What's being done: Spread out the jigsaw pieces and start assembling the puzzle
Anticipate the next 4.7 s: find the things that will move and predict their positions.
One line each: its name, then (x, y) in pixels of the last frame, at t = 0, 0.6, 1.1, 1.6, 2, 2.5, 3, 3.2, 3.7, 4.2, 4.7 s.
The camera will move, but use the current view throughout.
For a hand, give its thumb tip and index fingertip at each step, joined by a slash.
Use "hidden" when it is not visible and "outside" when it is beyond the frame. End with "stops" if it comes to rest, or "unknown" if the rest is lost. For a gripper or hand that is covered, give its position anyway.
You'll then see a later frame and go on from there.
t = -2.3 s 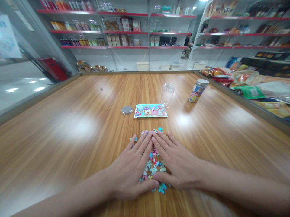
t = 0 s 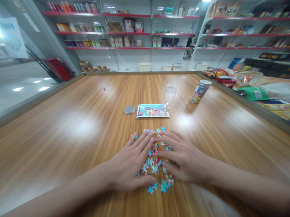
right hand: (165, 164)/(157, 156) (162, 165)/(155, 146) (158, 175)/(155, 139) (158, 182)/(155, 140) (161, 165)/(155, 139) (167, 153)/(158, 135) (169, 150)/(160, 135) (171, 149)/(160, 134) (159, 165)/(156, 136) (161, 161)/(157, 137) (162, 162)/(157, 136)

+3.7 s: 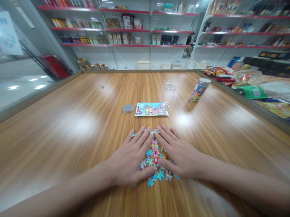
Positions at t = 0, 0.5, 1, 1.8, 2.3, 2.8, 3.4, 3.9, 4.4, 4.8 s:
left hand: (156, 170)/(156, 136) (155, 171)/(156, 137) (152, 169)/(156, 138) (156, 169)/(156, 138) (154, 171)/(154, 136) (151, 167)/(150, 133) (151, 171)/(154, 137) (149, 165)/(152, 134) (155, 170)/(154, 138) (156, 164)/(154, 137)
right hand: (158, 163)/(155, 135) (160, 160)/(155, 136) (160, 160)/(156, 135) (156, 174)/(154, 138) (157, 173)/(154, 137) (160, 178)/(152, 143) (159, 173)/(154, 138) (161, 161)/(158, 133) (158, 164)/(153, 139) (158, 162)/(153, 139)

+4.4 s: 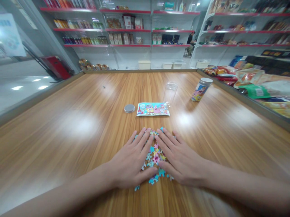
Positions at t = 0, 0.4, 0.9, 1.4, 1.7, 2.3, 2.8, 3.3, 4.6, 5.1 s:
pile of colorful jigsaw pieces: (155, 158) (156, 158) (157, 158) (157, 158) (158, 159) (162, 142) (159, 139) (159, 136) (164, 139) (164, 139)
left hand: (157, 170)/(156, 137) (157, 164)/(156, 136) (157, 162)/(156, 136) (157, 163)/(157, 138) (155, 170)/(157, 137) (153, 144)/(161, 131) (168, 174)/(187, 166) (146, 132)/(153, 132) (152, 136)/(156, 125) (153, 139)/(157, 125)
right hand: (160, 163)/(155, 138) (159, 162)/(155, 138) (161, 162)/(156, 148) (161, 161)/(158, 158) (165, 149)/(164, 150) (165, 119)/(164, 121) (167, 113)/(165, 117) (160, 171)/(170, 172) (153, 179)/(159, 170) (161, 175)/(163, 173)

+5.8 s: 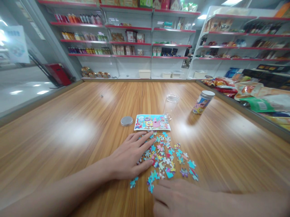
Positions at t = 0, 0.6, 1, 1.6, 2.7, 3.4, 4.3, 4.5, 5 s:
pile of colorful jigsaw pieces: (164, 160) (164, 160) (165, 163) (166, 165) (164, 168) (164, 168) (160, 189) stops
left hand: (152, 162)/(157, 141) (151, 168)/(158, 143) (152, 181)/(164, 151) (152, 183)/(165, 153) (150, 161)/(158, 150) (149, 164)/(159, 154) (145, 148)/(150, 148) (147, 152)/(156, 150) (147, 156)/(159, 152)

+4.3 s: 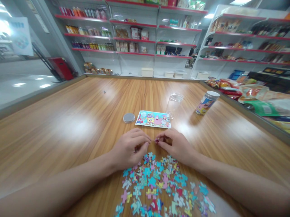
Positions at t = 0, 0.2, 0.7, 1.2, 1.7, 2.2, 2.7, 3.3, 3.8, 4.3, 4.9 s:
magenta jigsaw piece: (157, 140) (157, 142) (158, 143) (154, 142) (154, 141) (155, 141) (156, 142) (160, 147) stops
pink and pale blue jigsaw piece: hidden hidden hidden hidden hidden hidden (162, 136) (160, 140) (160, 141) stops
left hand: (147, 146)/(153, 146) (149, 150)/(157, 148) (148, 154)/(160, 151) (150, 154)/(157, 152) (150, 152)/(156, 152) (149, 153)/(155, 151) (150, 152)/(158, 145) (154, 163)/(163, 151) (155, 165)/(163, 153) (153, 160)/(161, 152) (153, 160)/(161, 152)
right hand: (160, 143)/(157, 138) (159, 151)/(156, 149) (158, 166)/(155, 164) (157, 171)/(156, 167) (159, 164)/(161, 162) (161, 166)/(158, 163) (164, 138)/(162, 138) (162, 139)/(161, 139) (161, 140)/(161, 140) (162, 142)/(160, 142) (163, 143)/(159, 143)

